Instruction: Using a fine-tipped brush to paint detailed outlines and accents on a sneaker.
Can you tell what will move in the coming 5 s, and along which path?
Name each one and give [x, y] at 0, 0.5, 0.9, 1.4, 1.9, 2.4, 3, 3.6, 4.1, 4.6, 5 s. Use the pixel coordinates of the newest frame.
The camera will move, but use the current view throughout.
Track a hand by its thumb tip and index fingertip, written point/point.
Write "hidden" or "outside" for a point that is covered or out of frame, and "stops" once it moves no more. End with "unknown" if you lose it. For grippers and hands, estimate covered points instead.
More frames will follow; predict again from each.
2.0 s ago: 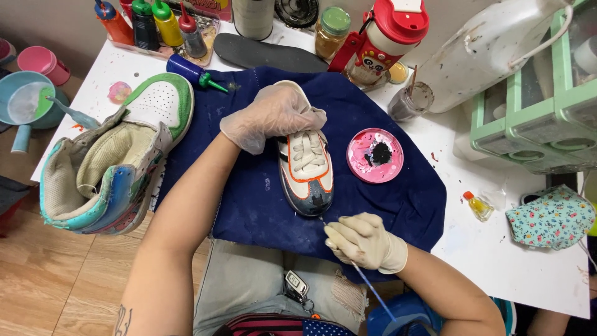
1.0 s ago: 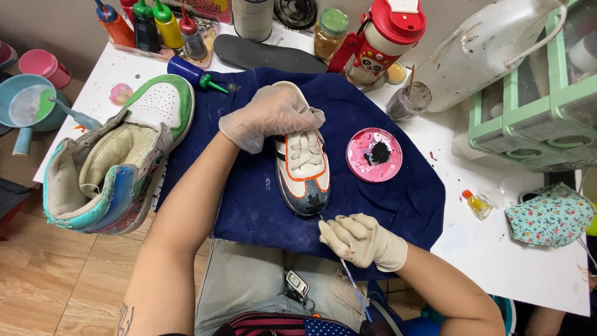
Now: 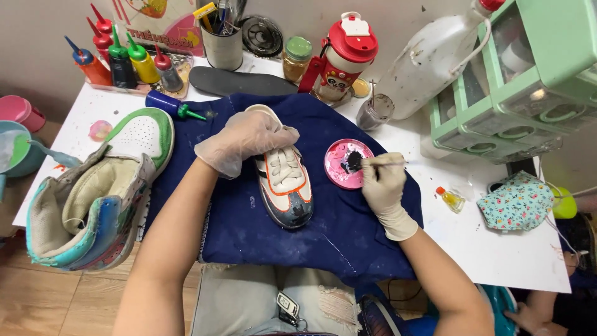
small white sneaker with orange trim and dark toe: [282, 173] [276, 177] [277, 178] [277, 179] [279, 182] [279, 174] [280, 169] [281, 174] [282, 177] [280, 181] [296, 171]
thin blue-handled paintbrush: [384, 164] [348, 269] [343, 272] [380, 204] [386, 203] [386, 203] [386, 203] [386, 203] [386, 203] [386, 205] [412, 160]
left hand: [299, 137]/[286, 143] [300, 147]/[285, 149] [294, 147]/[282, 148] [308, 148]/[291, 150] [308, 149]/[290, 151] [300, 141]/[288, 143] [301, 135]/[288, 133] [302, 137]/[287, 134] [316, 146]/[294, 150] [318, 145]/[294, 152] [315, 122]/[291, 144]
right hand: [365, 158]/[367, 165] [316, 251]/[311, 243] [318, 250]/[308, 243] [373, 175]/[364, 168] [499, 222]/[465, 164] [517, 308]/[514, 174] [440, 229]/[465, 189] [477, 229]/[505, 211] [440, 191]/[436, 191] [389, 187]/[379, 183] [398, 146]/[395, 149]

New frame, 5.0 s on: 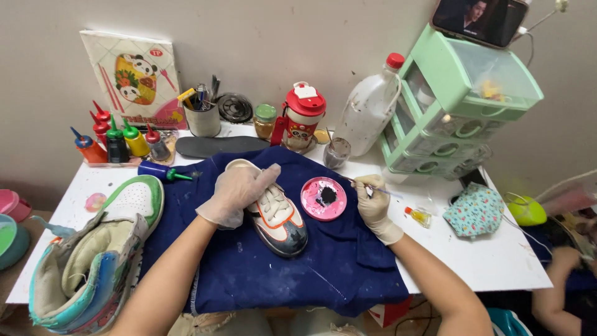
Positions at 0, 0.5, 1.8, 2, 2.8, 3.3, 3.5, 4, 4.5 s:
thin blue-handled paintbrush: [372, 188] [368, 183] [337, 273] [348, 260] [346, 217] [354, 188] [361, 201] [357, 197] [352, 197]
left hand: [282, 166]/[266, 189] [279, 169]/[264, 190] [272, 174]/[263, 191] stops
right hand: [359, 178]/[357, 181] [357, 179]/[350, 187] [312, 265]/[304, 259] [329, 253]/[316, 250] [331, 203]/[327, 199] [342, 188]/[337, 199] [348, 196]/[334, 199] [339, 194]/[330, 196] [337, 194]/[333, 197]

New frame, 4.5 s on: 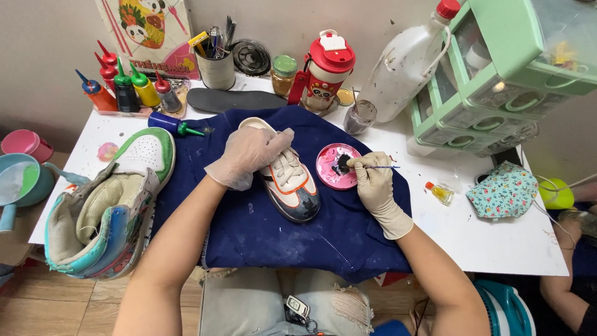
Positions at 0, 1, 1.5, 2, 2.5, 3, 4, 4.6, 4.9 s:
thin blue-handled paintbrush: [371, 167] [378, 165] [391, 153] [388, 155] [382, 160] [387, 169] [355, 235] [353, 245] [360, 243]
right hand: [355, 163]/[350, 165] [366, 158]/[360, 161] [379, 147]/[369, 158] [373, 148]/[371, 157] [371, 153]/[368, 157] [374, 159]/[369, 159] [331, 221]/[321, 217] [321, 232]/[316, 226] [326, 229]/[321, 224]

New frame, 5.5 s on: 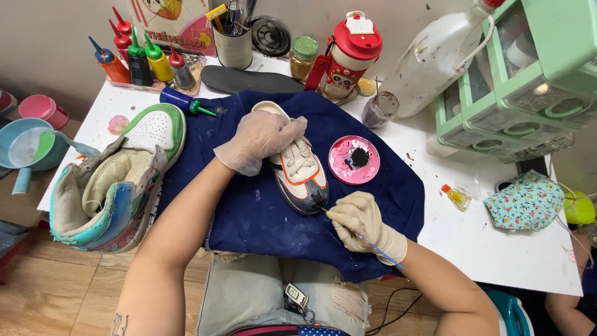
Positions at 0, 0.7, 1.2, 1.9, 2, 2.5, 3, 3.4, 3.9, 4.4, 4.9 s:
thin blue-handled paintbrush: [363, 239] [367, 235] [368, 230] [375, 229] [370, 226] [361, 239] [362, 240] [361, 231] [405, 154] [399, 156] [395, 156]
right hand: [331, 220]/[327, 214] [334, 216]/[329, 212] [337, 212]/[333, 208] [338, 215]/[334, 210] [338, 212]/[333, 206] [331, 222]/[328, 216] [332, 222]/[327, 217] [333, 215]/[327, 208] [388, 147]/[377, 154] [378, 148]/[374, 156] [376, 148]/[376, 156]

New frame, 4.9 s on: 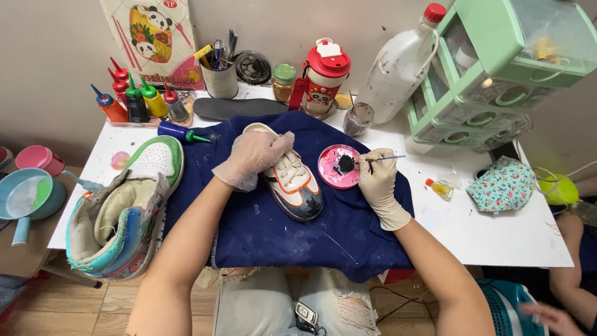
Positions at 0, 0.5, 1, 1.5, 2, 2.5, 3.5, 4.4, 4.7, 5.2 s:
thin blue-handled paintbrush: [378, 160] [387, 166] [351, 208] [356, 218] [352, 215] [354, 216] [351, 215] [350, 215] [359, 218] [356, 216]
left hand: [290, 140]/[281, 153] [297, 129]/[284, 155] [289, 139]/[279, 156] [287, 140]/[279, 156] stops
right hand: [360, 154]/[361, 162] [362, 153]/[359, 155] [333, 204]/[328, 198] [325, 206]/[317, 199] stops

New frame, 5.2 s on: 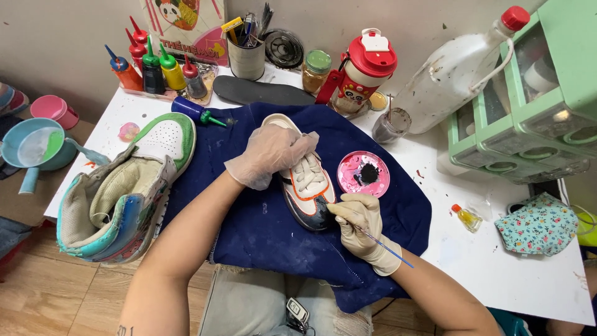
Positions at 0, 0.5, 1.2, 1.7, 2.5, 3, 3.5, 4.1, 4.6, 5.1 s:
small white sneaker with orange trim and dark toe: [306, 177] [305, 178] [305, 176] [307, 174] [300, 188] [302, 188] [303, 189] [309, 190] stops
thin blue-handled paintbrush: [372, 238] [376, 238] [418, 177] [410, 180] [412, 177] [396, 178] [399, 197] [423, 199] [380, 259] [373, 264]
left hand: [308, 142]/[296, 153] [314, 142]/[300, 155] [312, 139]/[297, 154] [301, 149]/[301, 155] [326, 155]/[311, 170] [327, 157]/[314, 170] [329, 163]/[313, 176] [337, 163]/[318, 175] [321, 160]/[309, 166] [323, 156]/[310, 162]
right hand: [338, 217]/[330, 207] [343, 213]/[338, 207] [394, 164]/[392, 167] [390, 167]/[386, 165] [390, 168]/[384, 173] [378, 169]/[381, 171] [384, 173]/[380, 167] [392, 177]/[383, 177] [346, 250]/[339, 240] [337, 256]/[329, 244]

